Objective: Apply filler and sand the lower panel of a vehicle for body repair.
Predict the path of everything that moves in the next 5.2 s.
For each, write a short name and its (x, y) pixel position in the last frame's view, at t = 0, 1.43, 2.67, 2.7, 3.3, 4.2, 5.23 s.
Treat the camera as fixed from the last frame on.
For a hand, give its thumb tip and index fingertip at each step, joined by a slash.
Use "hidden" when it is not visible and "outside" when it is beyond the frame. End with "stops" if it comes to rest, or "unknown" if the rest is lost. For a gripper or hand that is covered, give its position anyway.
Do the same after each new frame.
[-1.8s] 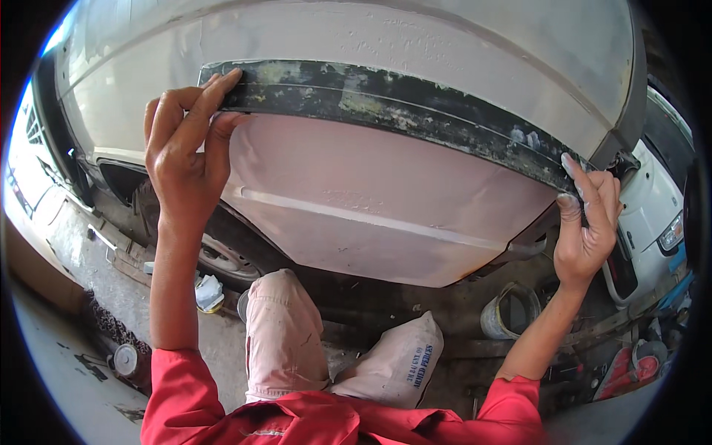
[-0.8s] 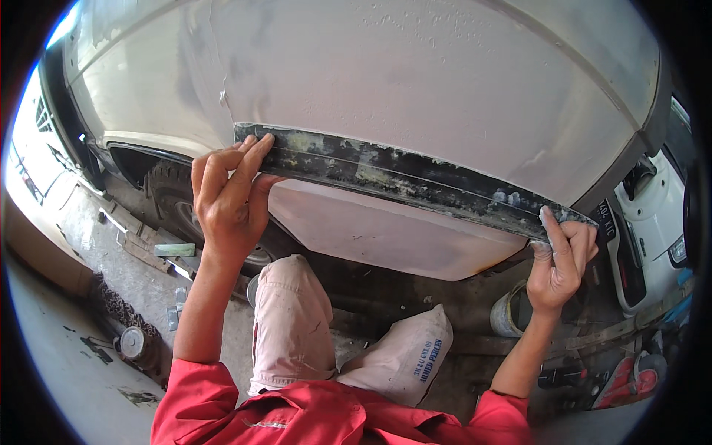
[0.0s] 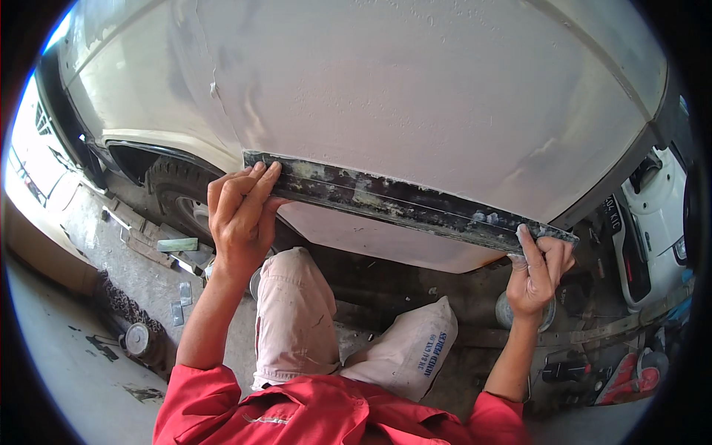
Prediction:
long dark filler spreading blade: (406, 205) outside (479, 33) (475, 33) (424, 92) (415, 176) (403, 211)
left hand: (279, 198)/(275, 165) (213, 17)/outside (210, 37)/outside (212, 39)/outside (243, 97)/(239, 55) (262, 166)/(258, 130) (265, 199)/(272, 168)
right hand: (516, 253)/(523, 227) (621, 142)/(635, 107) (609, 154)/(621, 120) (609, 159)/(621, 123) (578, 196)/(592, 160) (533, 236)/(544, 206) (516, 258)/(521, 233)

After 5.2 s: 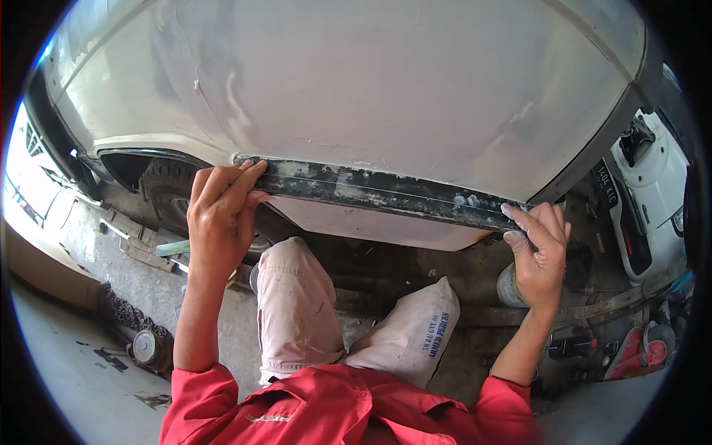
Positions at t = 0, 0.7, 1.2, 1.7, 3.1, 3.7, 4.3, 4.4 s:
long dark filler spreading blade: (389, 194) (386, 254) (355, 272) (146, 245) (176, 294) (177, 299) (175, 291) (174, 289)
wide metal scraper with reddish grip edge: (220, 267) (220, 267) (220, 267) (220, 267) (229, 269) (195, 260) (156, 238) (158, 248)
left hand: (256, 193)/(261, 162) (280, 251)/(280, 234) (258, 293)/(253, 279) (182, 328)/(186, 328) (193, 344)/(198, 341) (186, 347)/(194, 347) (180, 352)/(188, 353) (179, 351)/(188, 351)
right hand: (507, 234)/(510, 209) (497, 281)/(497, 265) (448, 289)/(438, 264) (227, 247)/(187, 241) (237, 280)/(241, 260) (200, 250)/(194, 242) (147, 220)/(138, 221) (151, 234)/(141, 233)

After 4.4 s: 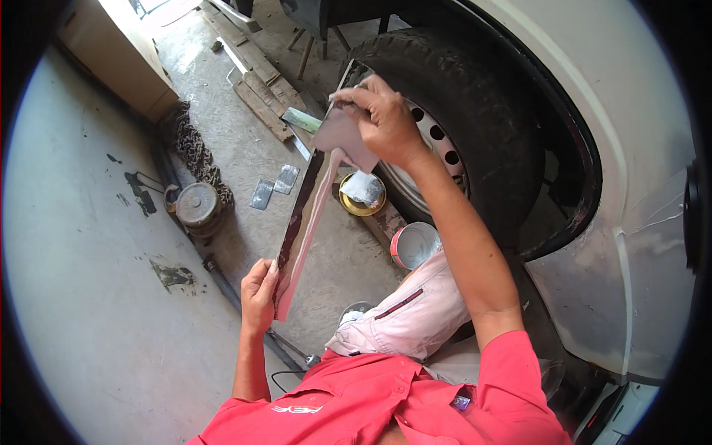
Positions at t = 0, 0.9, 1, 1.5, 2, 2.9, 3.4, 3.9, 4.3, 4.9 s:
long dark filler spreading blade: (316, 189) (305, 194) (304, 193) (301, 198) (262, 155) (259, 144) (317, 128) (331, 142) (314, 146) (303, 126)
wide metal scraper with reddish grip edge: (346, 136) (326, 272) (326, 275) (331, 287) (344, 261) (342, 260) (338, 243) (463, 67) (494, 5) (362, 158)
left hand: (273, 267)/(284, 272) (286, 239)/(298, 234) (285, 235)/(299, 233) (285, 228)/(297, 228) (249, 208)/(265, 198) (244, 201)/(265, 185) (284, 236)/(302, 232) (268, 277)/(281, 281) (257, 274)/(266, 284) (264, 245)/(281, 250)
right hand: (353, 113)/(339, 101) (332, 241)/(334, 226) (333, 244)/(334, 230) (330, 256)/(330, 242) (358, 237)/(349, 231) (365, 245)/(356, 242) (352, 232)/(336, 225) (482, 84)/(467, 71) (561, 27)/(552, 27) (408, 152)/(417, 147)

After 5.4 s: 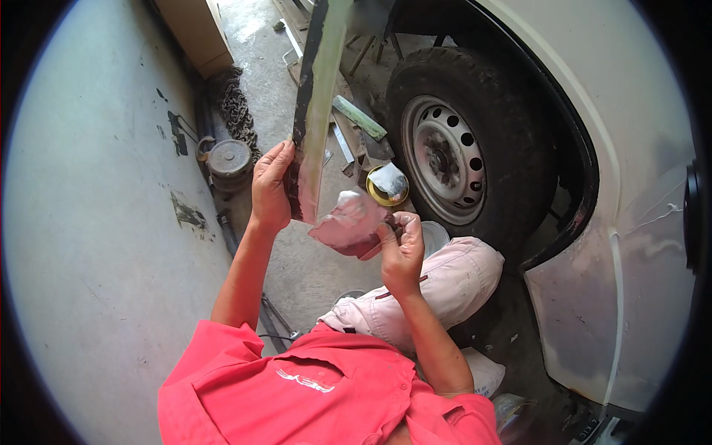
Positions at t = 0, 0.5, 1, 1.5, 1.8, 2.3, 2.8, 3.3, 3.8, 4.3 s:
long dark filler spreading blade: (317, 95) (336, 87) (367, 148) (364, 126) (381, 131) (380, 141) (380, 138) (368, 137) stops
wide metal scraper with reddish grip edge: (352, 225) (338, 240) (480, 129) (403, 212) (401, 226) (403, 228) (408, 219) (415, 209) (443, 214) (447, 220)
silver metal scraper with rounded grip edge: (388, 181) (388, 181) (388, 181) (388, 181) (388, 181) (388, 181) (388, 181) (386, 180) (378, 171) (453, 272)
left hand: (287, 141)/(305, 143) (303, 148)/(325, 159) (302, 222)/(305, 232) (316, 183)/(317, 191) (334, 175)/(333, 180) (345, 171)/(344, 176) (349, 174)/(344, 171) (370, 186)/(365, 197) (356, 179)/(359, 178) (410, 243)/(420, 243)
right hand: (381, 224)/(387, 218) (358, 235)/(349, 228) (481, 143)/(471, 130) (427, 214)/(426, 202) (422, 228)/(422, 218) (425, 238)/(426, 227) (428, 235)/(431, 223) (433, 229)/(434, 225) (456, 234)/(459, 229) (444, 262)/(454, 250)

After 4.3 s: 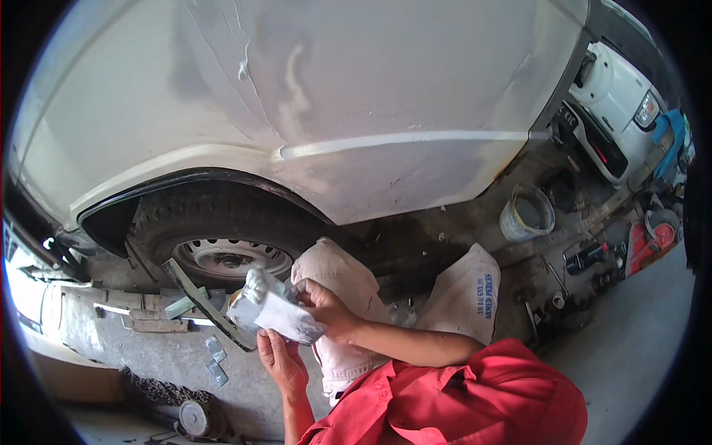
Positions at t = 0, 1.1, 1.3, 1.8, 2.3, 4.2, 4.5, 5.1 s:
wide metal scraper with reddish grip edge: (256, 298) (303, 274) (319, 281) (346, 286) (361, 287) (270, 311) (266, 316) (271, 310)
silver metal scraper with rounded grip edge: (289, 319) (484, 198) (534, 150) (536, 32) (528, 65) (211, 28) (223, 11) (272, 152)
left hand: (267, 336)/(271, 327) (333, 304)/(325, 304) (338, 309)/(333, 310) (347, 316)/(310, 298) (358, 311)/(337, 283) (251, 337)/(230, 307) (251, 339)/(231, 313) (256, 334)/(235, 307)
right hand: (291, 313)/(287, 297) (480, 221)/(465, 199) (549, 174)/(543, 151) (557, 66)/(567, 29) (550, 97)/(550, 60) (226, 50)/(199, 0) (218, 16)/outside (295, 169)/(266, 133)

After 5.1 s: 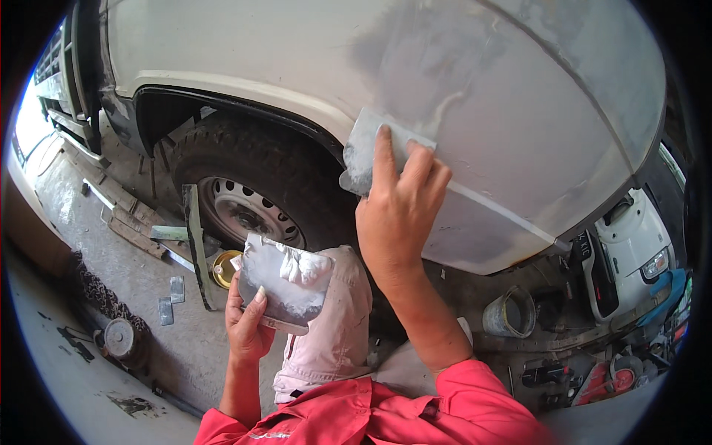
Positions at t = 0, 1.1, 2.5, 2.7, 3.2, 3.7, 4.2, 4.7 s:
wide metal scraper with reddish grip edge: (284, 283) (275, 276) (323, 236) (328, 265) (330, 277) (343, 284) (351, 288) (369, 292)
silver metal scraper with rounded grip edge: (380, 152) (397, 159) (440, 266) (453, 234) (426, 247) (476, 234) (434, 271) (475, 260)
left hand: (258, 297)/(248, 262) (247, 287)/(241, 251) (301, 265)/(285, 229) (304, 280)/(301, 255) (307, 287)/(305, 264) (321, 293)/(317, 268) (330, 295)/(327, 267) (348, 297)/(349, 274)
right hand: (392, 176)/(390, 135) (397, 182)/(399, 143) (431, 290)/(440, 256) (448, 251)/(456, 220) (424, 255)/(427, 239) (477, 247)/(483, 223) (435, 282)/(438, 263) (472, 267)/(477, 253)

